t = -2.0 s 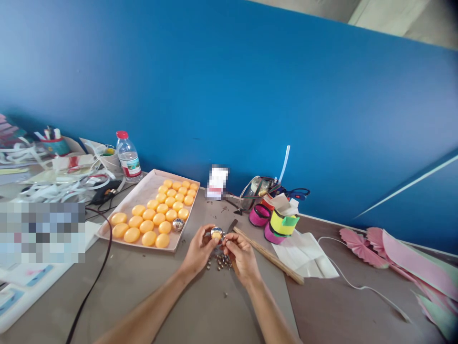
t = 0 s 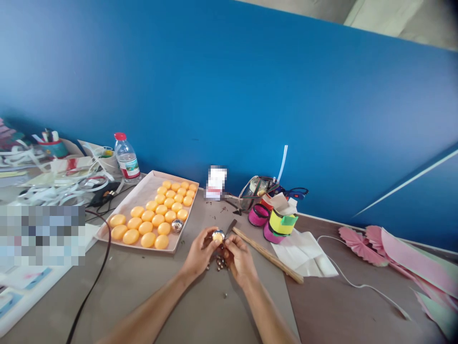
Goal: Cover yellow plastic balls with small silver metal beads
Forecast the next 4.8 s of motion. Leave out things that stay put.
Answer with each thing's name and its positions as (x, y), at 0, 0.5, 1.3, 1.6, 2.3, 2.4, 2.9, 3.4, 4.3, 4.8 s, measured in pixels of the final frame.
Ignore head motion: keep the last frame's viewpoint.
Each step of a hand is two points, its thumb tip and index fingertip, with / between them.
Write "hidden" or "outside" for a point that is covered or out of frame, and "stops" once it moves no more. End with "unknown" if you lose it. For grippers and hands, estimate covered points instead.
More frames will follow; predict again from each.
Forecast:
yellow ball partly covered with silver studs: (218, 237) (210, 231) (206, 228) (210, 230) stops
hammer with wooden handle: (265, 252) (264, 253) (255, 248) (257, 245) (251, 243) (248, 247) (252, 240) (255, 244) stops
left hand: (219, 239)/(218, 230) (212, 231)/(212, 226) (207, 228)/(206, 222) (210, 231)/(210, 225) stops
right hand: (227, 240)/(229, 243) (248, 241)/(244, 233) (243, 242)/(238, 234) stops

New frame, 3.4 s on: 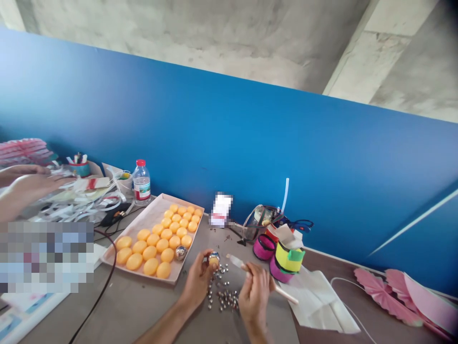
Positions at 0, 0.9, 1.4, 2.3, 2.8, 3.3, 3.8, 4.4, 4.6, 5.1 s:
hammer with wooden handle: (261, 278) (259, 280) (261, 278) (258, 274) (259, 275) (256, 280) (253, 278) (255, 279) (251, 278) (268, 281)

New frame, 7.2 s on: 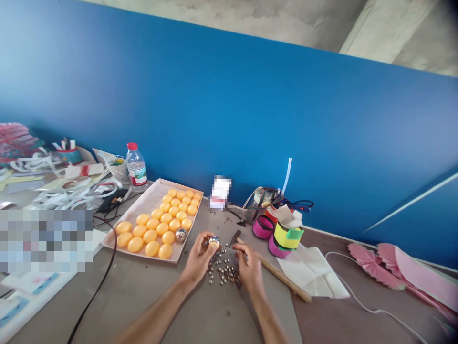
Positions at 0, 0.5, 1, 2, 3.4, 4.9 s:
yellow ball partly covered with silver studs: (214, 243) (218, 246) (221, 249) (220, 250) (221, 250) (218, 247)
left hand: (216, 244)/(214, 237) (219, 246)/(218, 239) (224, 251)/(220, 243) (223, 253)/(222, 244) (223, 253)/(222, 245) (219, 248)/(219, 239)
right hand: (239, 251)/(233, 250) (231, 253)/(229, 249) stops

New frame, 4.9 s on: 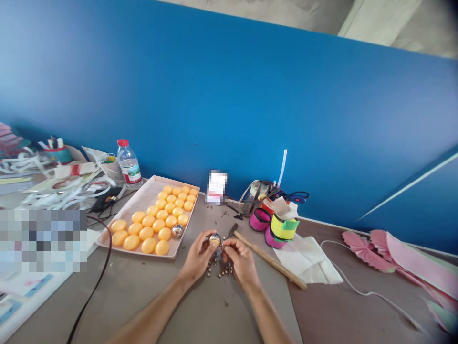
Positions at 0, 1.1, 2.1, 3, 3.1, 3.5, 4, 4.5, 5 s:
left hand: (216, 242)/(216, 233) (220, 250)/(224, 241) (215, 241)/(214, 233) (215, 241)/(213, 232) (214, 241)/(214, 233) (215, 241)/(214, 232) (215, 241)/(213, 233) (216, 241)/(214, 233) (220, 246)/(218, 236)
right hand: (225, 245)/(224, 245) (224, 248)/(227, 251) (223, 255)/(219, 257) (230, 248)/(224, 250) (231, 248)/(224, 250) (227, 253)/(220, 251) (233, 243)/(227, 248) (231, 241)/(229, 245) (225, 245)/(225, 246)

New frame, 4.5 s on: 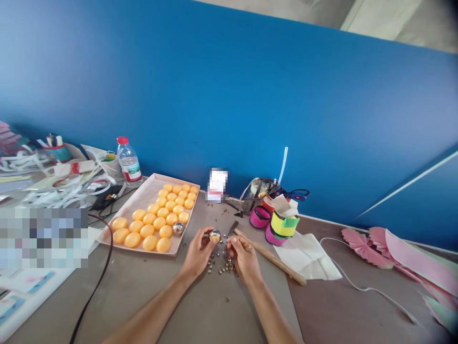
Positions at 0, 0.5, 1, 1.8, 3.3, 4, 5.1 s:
right hand: (232, 237)/(229, 241) (226, 241)/(225, 242) (225, 243)/(225, 244) (225, 243)/(229, 244) (225, 250)/(221, 254) (230, 246)/(225, 249) (231, 245)/(229, 246)

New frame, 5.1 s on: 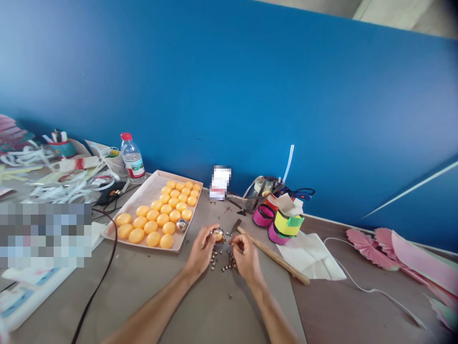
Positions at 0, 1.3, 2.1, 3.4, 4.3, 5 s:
left hand: (216, 234)/(219, 228) (223, 242)/(226, 238) (218, 235)/(216, 226) (223, 242)/(222, 232) (225, 246)/(225, 236) (218, 237)/(216, 228)
right hand: (234, 244)/(232, 245) (227, 244)/(229, 245) (233, 246)/(231, 239) (228, 241)/(230, 244) (227, 242)/(232, 246) (250, 240)/(248, 232)

